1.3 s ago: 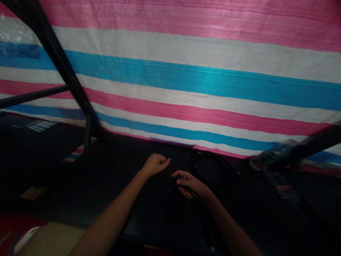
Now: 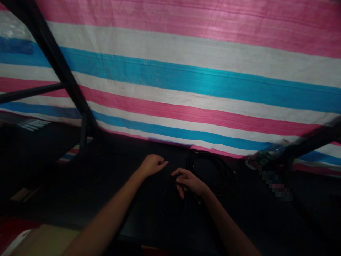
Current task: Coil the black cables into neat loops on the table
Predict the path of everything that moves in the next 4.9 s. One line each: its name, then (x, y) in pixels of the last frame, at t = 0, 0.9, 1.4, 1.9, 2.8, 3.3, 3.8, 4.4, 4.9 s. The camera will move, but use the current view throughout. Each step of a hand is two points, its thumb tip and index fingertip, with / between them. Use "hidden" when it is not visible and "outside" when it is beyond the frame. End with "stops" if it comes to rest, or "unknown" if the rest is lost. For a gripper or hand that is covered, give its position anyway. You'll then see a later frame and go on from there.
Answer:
black cable: (173, 188) (171, 188) (170, 184) (171, 184) (170, 179) (168, 175) (166, 171) (172, 176) (171, 180)
left hand: (168, 164)/(159, 169) (167, 162)/(156, 167) (170, 165)/(162, 170) (172, 168)/(161, 173) (170, 164)/(158, 170) (169, 163)/(161, 170) (161, 155)/(150, 161) (174, 170)/(167, 175) (179, 180)/(170, 186)
right hand: (175, 180)/(172, 176) (176, 183)/(166, 175) (175, 178)/(168, 172) (175, 184)/(167, 181) (176, 183)/(168, 182) (176, 180)/(170, 179) (175, 177)/(168, 178) (173, 177)/(171, 177) (175, 189)/(173, 185)

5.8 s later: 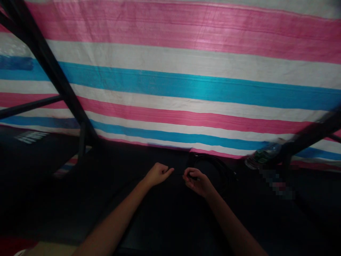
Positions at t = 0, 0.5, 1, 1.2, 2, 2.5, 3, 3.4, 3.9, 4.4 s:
black cable: (176, 174) (186, 164) (186, 143) (184, 145) (185, 175) (178, 184) (183, 190) (183, 175) (187, 198) (174, 206)
left hand: (173, 169)/(162, 176) (174, 173)/(164, 178) (169, 164)/(162, 171) (167, 161)/(160, 169) (177, 170)/(175, 178) (172, 169)/(166, 175) (175, 189)/(172, 189) (173, 181)/(165, 183) (176, 182)/(165, 190) (172, 190)/(162, 190)
right hand: (189, 175)/(186, 175) (229, 161)/(229, 162) (222, 161)/(221, 152) (190, 170)/(183, 169) (170, 183)/(170, 183) (176, 176)/(174, 175) (178, 172)/(171, 176) (200, 158)/(194, 159) (182, 170)/(176, 167) (178, 174)/(178, 179)

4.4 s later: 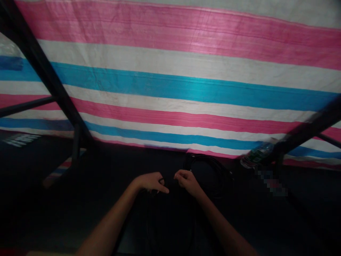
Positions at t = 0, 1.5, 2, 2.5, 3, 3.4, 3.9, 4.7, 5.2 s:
black cable: (172, 208) (161, 212) (164, 201) (165, 203) (170, 193) (168, 207) (176, 180) (172, 213) (176, 186)
left hand: (169, 191)/(159, 192) (172, 169)/(169, 175) (168, 166)/(162, 176) (169, 169)/(165, 177) (164, 163)/(161, 169) (170, 170)/(167, 176) (161, 162)/(159, 168) (173, 176)/(170, 182) (166, 169)/(163, 173)
right hand: (175, 175)/(175, 180) (170, 176)/(173, 184) (176, 172)/(176, 170) (178, 172)/(176, 175) (184, 167)/(183, 171) (178, 172)/(174, 177) (196, 160)/(193, 164) (178, 173)/(178, 180) (197, 160)/(194, 166)

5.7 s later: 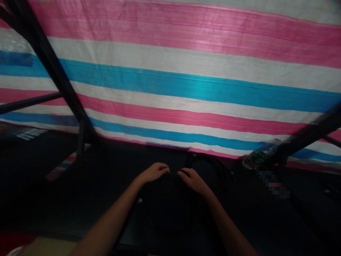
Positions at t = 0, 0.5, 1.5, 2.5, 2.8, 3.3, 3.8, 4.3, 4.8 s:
black cable: (168, 198) (175, 180) (170, 184) (168, 213) (169, 214) (169, 196) (168, 200) (169, 177) (168, 183)
left hand: (170, 169)/(169, 174) (165, 164)/(163, 169) (164, 162)/(162, 158) (173, 173)/(171, 175) (175, 172)/(171, 173) (167, 162)/(165, 168) (167, 164)/(166, 171) (159, 156)/(161, 155) (164, 159)/(158, 166)
right hand: (179, 172)/(179, 177) (193, 162)/(193, 168) (186, 167)/(185, 172) (175, 178)/(170, 172) (172, 180)/(168, 172) (182, 167)/(183, 167) (179, 168)/(183, 177) (184, 165)/(186, 168) (184, 166)/(182, 167)

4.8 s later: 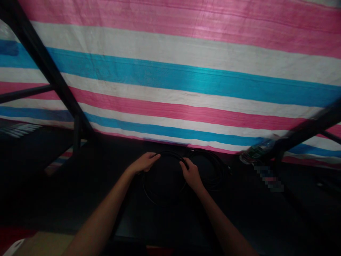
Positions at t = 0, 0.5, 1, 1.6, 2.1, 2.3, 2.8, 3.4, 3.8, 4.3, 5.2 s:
black cable: (165, 178) (158, 170) (146, 166) (140, 165) (138, 165) stops
black cable: (206, 169) (206, 169) (206, 169) (206, 169) (204, 170) (204, 171) (205, 168) (197, 183) (187, 191) (181, 209) (178, 207)
left hand: (161, 155)/(155, 161) (151, 149)/(149, 155) (137, 149)/(137, 146) (132, 147)/(131, 144) (149, 147)/(151, 147) (157, 152)/(159, 153) (160, 155)/(161, 156) (161, 157)/(164, 158) (175, 174)/(172, 170) (179, 183)/(179, 177) (172, 172)/(174, 173)
right hand: (181, 162)/(180, 162) (177, 165)/(176, 158) (166, 178)/(163, 164) (187, 161)/(182, 158) (217, 162)/(219, 156) (217, 161)/(217, 159) (220, 155)/(218, 155) (201, 164)/(204, 168) (193, 167)/(198, 172) (188, 185)/(192, 188) (178, 175)/(176, 178)

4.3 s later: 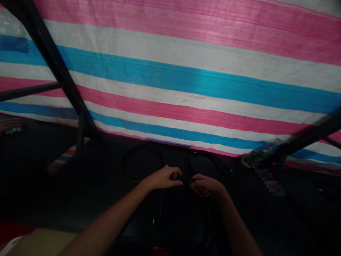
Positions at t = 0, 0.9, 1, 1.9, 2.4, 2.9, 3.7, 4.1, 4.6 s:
black cable: (184, 210) (181, 208) (183, 209) (180, 184) (183, 194) (184, 201) (189, 208) (189, 206) (188, 213)
left hand: (182, 183)/(181, 178) (176, 173)/(177, 174) (176, 173)/(177, 175) (169, 162)/(171, 162) (177, 167)/(179, 171) (168, 162)/(167, 166) (159, 183)/(156, 188) (165, 170)/(160, 176) (180, 182)/(171, 186)
right hand: (191, 186)/(195, 189) (181, 176)/(179, 179) (183, 176)/(180, 180) (196, 163)/(191, 162) (195, 166)/(192, 167) (191, 173)/(183, 173) (195, 178)/(189, 178) (192, 178)/(186, 178) (184, 185)/(181, 187)

